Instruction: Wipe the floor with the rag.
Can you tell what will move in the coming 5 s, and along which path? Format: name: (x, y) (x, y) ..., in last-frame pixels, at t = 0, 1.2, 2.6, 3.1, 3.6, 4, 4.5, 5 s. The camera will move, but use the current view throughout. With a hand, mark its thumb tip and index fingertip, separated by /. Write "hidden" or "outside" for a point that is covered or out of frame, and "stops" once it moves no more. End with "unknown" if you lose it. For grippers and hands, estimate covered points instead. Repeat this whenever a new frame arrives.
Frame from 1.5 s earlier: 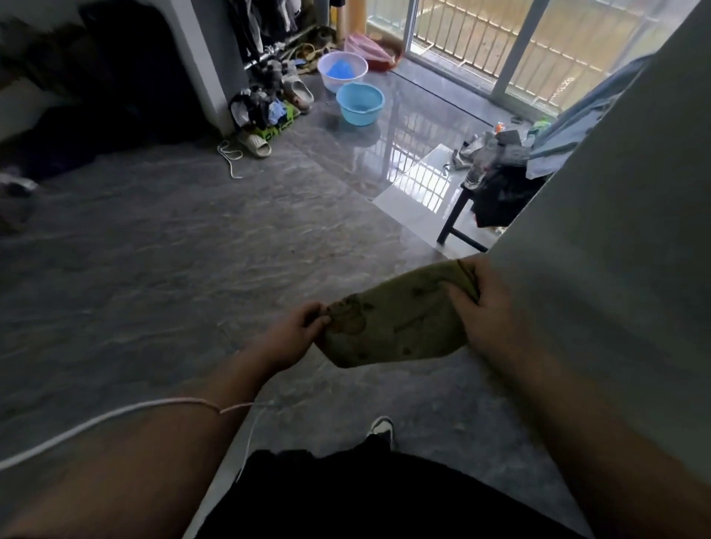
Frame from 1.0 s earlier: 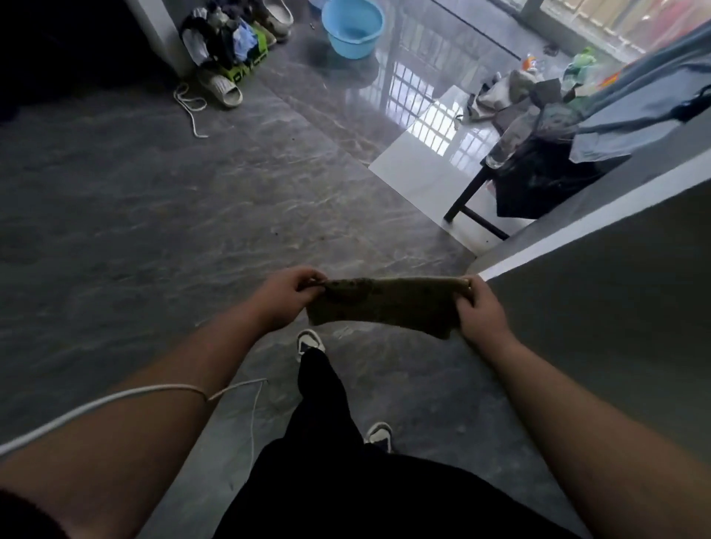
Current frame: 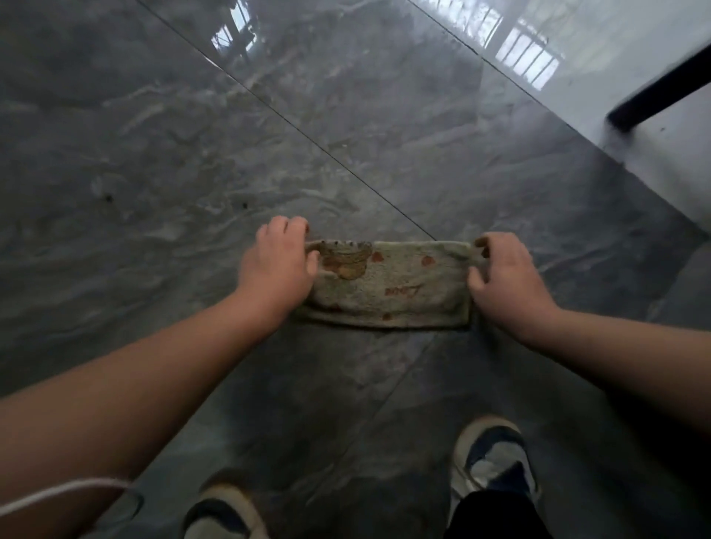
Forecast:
olive-green patterned rag: (391, 283) (408, 99) (403, 61) (316, 170) (294, 183) (268, 74) outside outside
left hand: (314, 251)/(305, 233) (400, 103)/(398, 57) (394, 66)/(397, 20) (302, 179)/(303, 134) (291, 201)/(280, 164) (261, 84)/(255, 42) outside outside
right hand: (470, 273)/(476, 252) (410, 111)/(423, 66) (405, 74)/(424, 31) (319, 187)/(336, 146) (297, 206)/(303, 159) (271, 89)/(277, 47) outside outside

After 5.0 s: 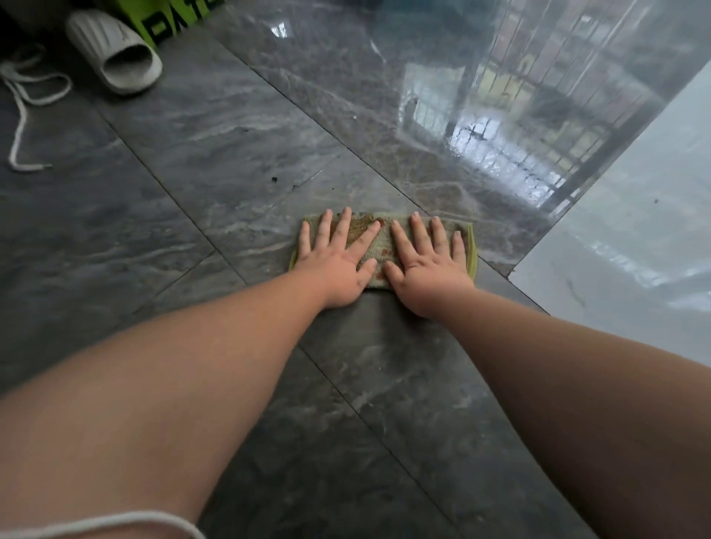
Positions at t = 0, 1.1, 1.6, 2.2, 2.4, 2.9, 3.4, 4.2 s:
olive-green patterned rag: (382, 250) (289, 333) (308, 238) (326, 128) (324, 129) (305, 161) (215, 266) (199, 165)
left hand: (375, 258)/(377, 219) (279, 342)/(278, 294) (301, 243)/(303, 204) (321, 135)/(322, 102) (318, 136)/(319, 106) (299, 169)/(297, 135) (209, 283)/(203, 242) (192, 173)/(186, 141)
right hand: (387, 259)/(396, 219) (289, 355)/(307, 302) (308, 254)/(326, 213) (324, 137)/(337, 110) (322, 139)/(335, 110) (309, 175)/(318, 140) (219, 282)/(231, 240) (203, 175)/(210, 142)

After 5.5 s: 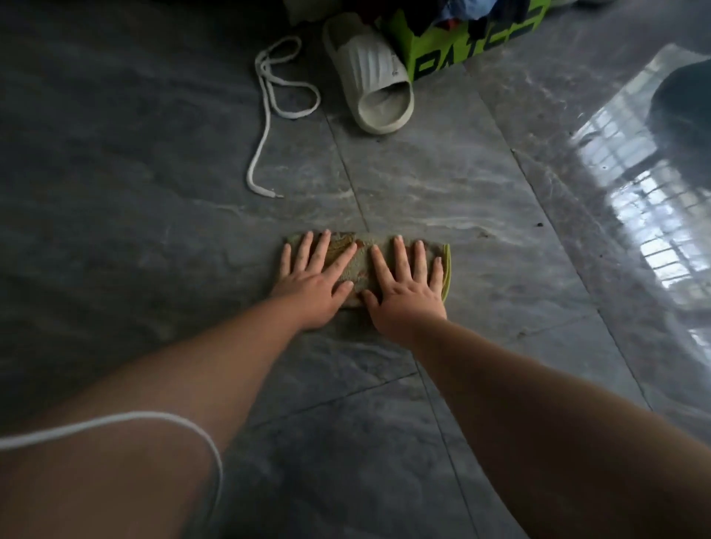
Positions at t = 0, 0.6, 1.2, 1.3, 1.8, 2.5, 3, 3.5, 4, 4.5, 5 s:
olive-green patterned rag: (364, 271) (332, 252) (427, 395) (452, 442) outside outside outside outside (528, 469) outside outside
left hand: (350, 279)/(351, 240) (325, 265)/(313, 230) (425, 410)/(411, 360) (450, 459)/(442, 401) outside outside outside outside (501, 463)/(540, 429) outside outside
right hand: (364, 288)/(376, 244) (340, 268)/(338, 226) (434, 416)/(442, 365) (460, 467)/(475, 414) outside outside outside outside (523, 504)/(561, 471) outside outside

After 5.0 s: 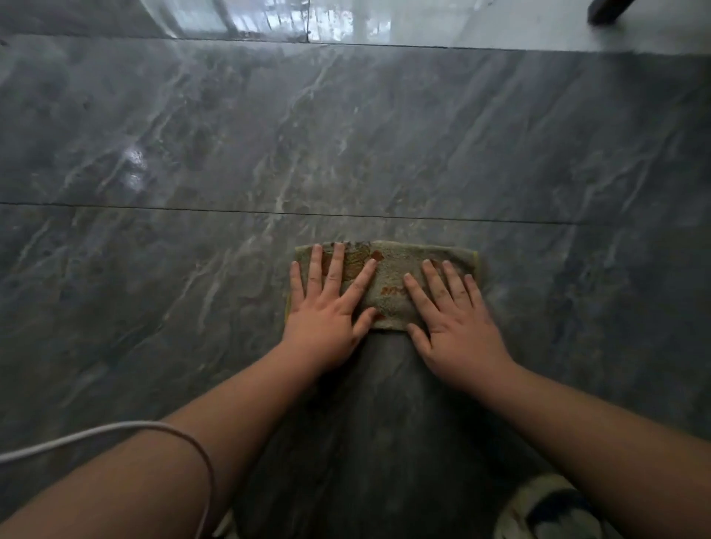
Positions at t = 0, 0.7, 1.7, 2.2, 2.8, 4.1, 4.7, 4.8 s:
olive-green patterned rag: (387, 287) (384, 287) (445, 102) hidden hidden hidden hidden hidden
left hand: (376, 307)/(369, 257) (308, 254)/(304, 250) outside unknown
right hand: (410, 325)/(411, 275) (455, 267)/(464, 258) (681, 71)/(686, 30) unknown

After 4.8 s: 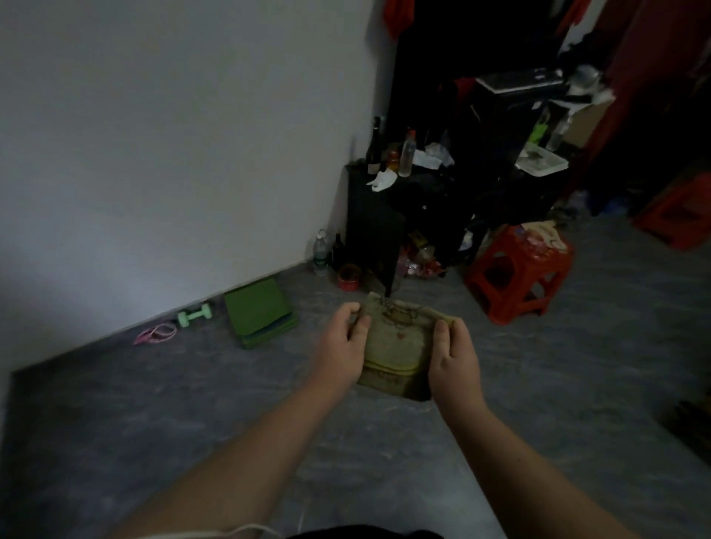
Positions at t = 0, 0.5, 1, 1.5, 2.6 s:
olive-green patterned rag: (398, 347) (443, 221) (426, 190) (403, 172) (407, 203)
left hand: (366, 315)/(369, 314) (415, 221)/(412, 212) (394, 195)/(391, 183) (386, 184)/(382, 176) (410, 206)/(396, 202)
right hand: (440, 320)/(428, 328) (444, 211)/(446, 209) (430, 186)/(429, 182) (414, 172)/(408, 169) (412, 205)/(405, 196)

